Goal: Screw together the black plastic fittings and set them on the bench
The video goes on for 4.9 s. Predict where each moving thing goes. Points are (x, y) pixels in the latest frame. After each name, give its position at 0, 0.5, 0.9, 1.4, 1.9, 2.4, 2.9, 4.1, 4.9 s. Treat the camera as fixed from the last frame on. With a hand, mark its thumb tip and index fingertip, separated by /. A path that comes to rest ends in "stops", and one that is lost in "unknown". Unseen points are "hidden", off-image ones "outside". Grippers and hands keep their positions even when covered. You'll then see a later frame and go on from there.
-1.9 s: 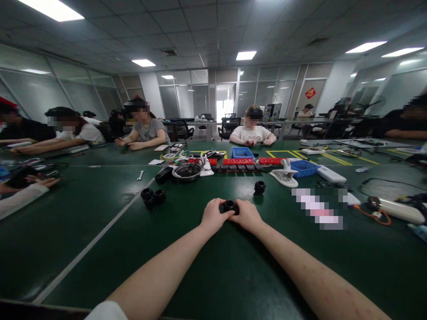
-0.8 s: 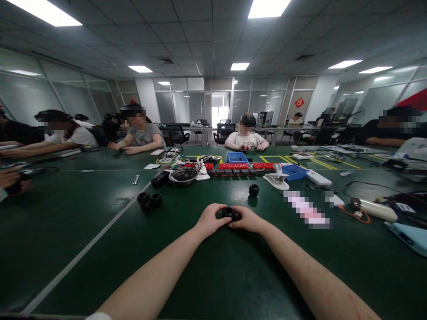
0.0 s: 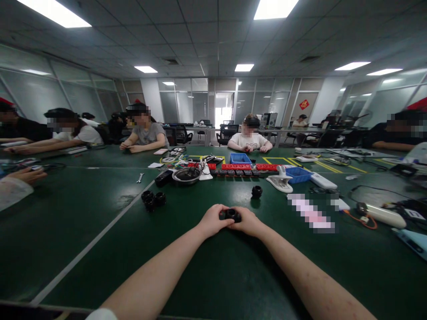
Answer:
left hand: (232, 221)/(230, 211) (233, 220)/(229, 210) (232, 223)/(232, 212) (232, 221)/(228, 211) (231, 224)/(232, 212) (231, 222)/(229, 211) (231, 220)/(229, 207) (234, 220)/(228, 211) (220, 200)/(216, 211)
right hand: (229, 226)/(230, 212) (229, 222)/(234, 216) (234, 227)/(231, 217) (228, 223)/(233, 215) (234, 229)/(230, 218) (228, 224)/(234, 218) (234, 224)/(230, 211) (228, 227)/(234, 215) (260, 190)/(249, 203)

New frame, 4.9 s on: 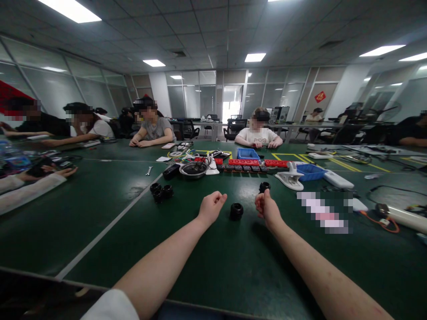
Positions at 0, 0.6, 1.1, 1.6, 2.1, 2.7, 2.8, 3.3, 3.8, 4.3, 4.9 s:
left hand: (227, 194)/(222, 205) (260, 226)/(255, 234) (256, 218)/(253, 231) (240, 211)/(236, 196) (240, 214)/(235, 204) (238, 221)/(239, 206) (238, 220)/(237, 207) (236, 214)/(236, 202) stops
right hand: (269, 186)/(257, 199) (256, 193)/(237, 205) (256, 189)/(239, 202) (245, 217)/(241, 202) (234, 216)/(237, 209) (237, 221)/(238, 216) (235, 220)/(239, 216) (237, 221)/(236, 206) (234, 219)/(239, 213) (240, 225)/(237, 217) (235, 221)/(239, 216)

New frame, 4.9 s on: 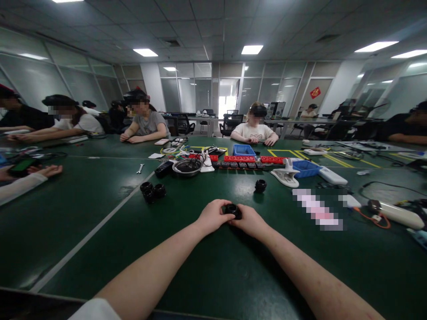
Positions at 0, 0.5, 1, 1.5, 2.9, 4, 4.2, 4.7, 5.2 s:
right hand: (231, 221)/(234, 215) (233, 225)/(231, 210) (230, 218)/(235, 211) (235, 226)/(231, 216) (229, 223)/(233, 207) (231, 226)/(230, 212) (235, 228)/(231, 216) (228, 221)/(234, 213) (234, 226)/(232, 217)

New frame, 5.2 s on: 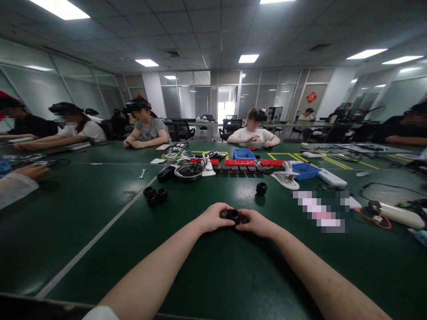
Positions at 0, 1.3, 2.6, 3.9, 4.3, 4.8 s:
black plastic fitting body: (234, 217) (233, 214) (231, 217) (232, 219) (247, 231) (284, 196)
black plastic ring nut: (234, 212) (234, 210) (233, 211) (247, 210) stops
left hand: (234, 224)/(235, 212) (237, 220)/(232, 212) (237, 226)/(233, 215) (237, 231)/(229, 220) (246, 248)/(240, 233) (247, 236)/(245, 229)
right hand: (236, 228)/(234, 220) (232, 222)/(238, 217) (234, 212)/(239, 206) (251, 208)/(248, 202) (247, 240)/(252, 234) (278, 197)/(286, 201)

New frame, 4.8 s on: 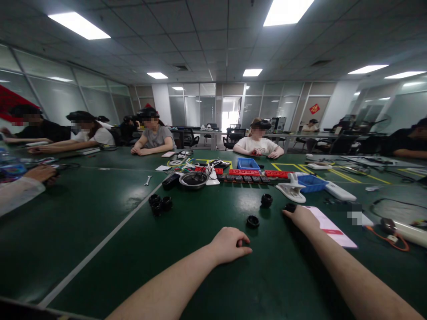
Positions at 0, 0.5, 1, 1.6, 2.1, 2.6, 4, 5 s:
black plastic fitting body: (291, 209) (282, 205) (279, 202) stops
black plastic ring nut: (252, 222) (252, 222) (252, 222) (252, 219) (296, 213) (287, 191) (280, 197) (280, 197)
black plastic fitting with nut: (166, 204) (166, 204) (166, 204) (166, 204) (166, 204) (166, 204) (166, 202) (245, 222)
left hand: (253, 252)/(251, 244) (252, 252)/(251, 243) (252, 251)/(251, 243) (251, 250)/(251, 243) (252, 251)/(252, 243) (252, 251)/(252, 243) (172, 206)/(171, 196) (255, 234)/(247, 217)
right hand: (284, 210)/(292, 214) (277, 206)/(287, 200) (277, 209)/(280, 212) (249, 223)/(254, 219) (290, 216)/(295, 214) (281, 191)/(288, 189) (255, 217)/(253, 214) (256, 223)/(250, 211)

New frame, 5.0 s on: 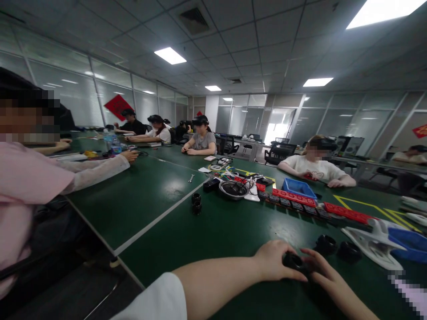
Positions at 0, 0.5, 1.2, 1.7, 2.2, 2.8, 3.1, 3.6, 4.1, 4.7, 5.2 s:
black plastic fitting with nut: (294, 262) (295, 261) (296, 263) (297, 266) (301, 269) (298, 267) (301, 270) (294, 262) (301, 270) (300, 268) (294, 261)
left hand: (309, 285)/(297, 257) (301, 284)/(297, 259) (297, 275)/(292, 257) (298, 280)/(292, 260) (297, 280)/(299, 264) (302, 283)/(294, 263) (299, 283)/(299, 265) (298, 276)/(289, 256) (301, 287)/(299, 266) (301, 284)/(297, 263) (296, 274)/(290, 256)
right hand: (310, 270)/(300, 250) (295, 280)/(287, 264) (293, 278)/(291, 256) (292, 283)/(297, 271) (302, 291)/(291, 266) (288, 283)/(296, 271) (303, 292)/(293, 271) (288, 276)/(297, 270) (301, 290)/(291, 267) (301, 290)/(291, 266) (289, 275)/(299, 273)

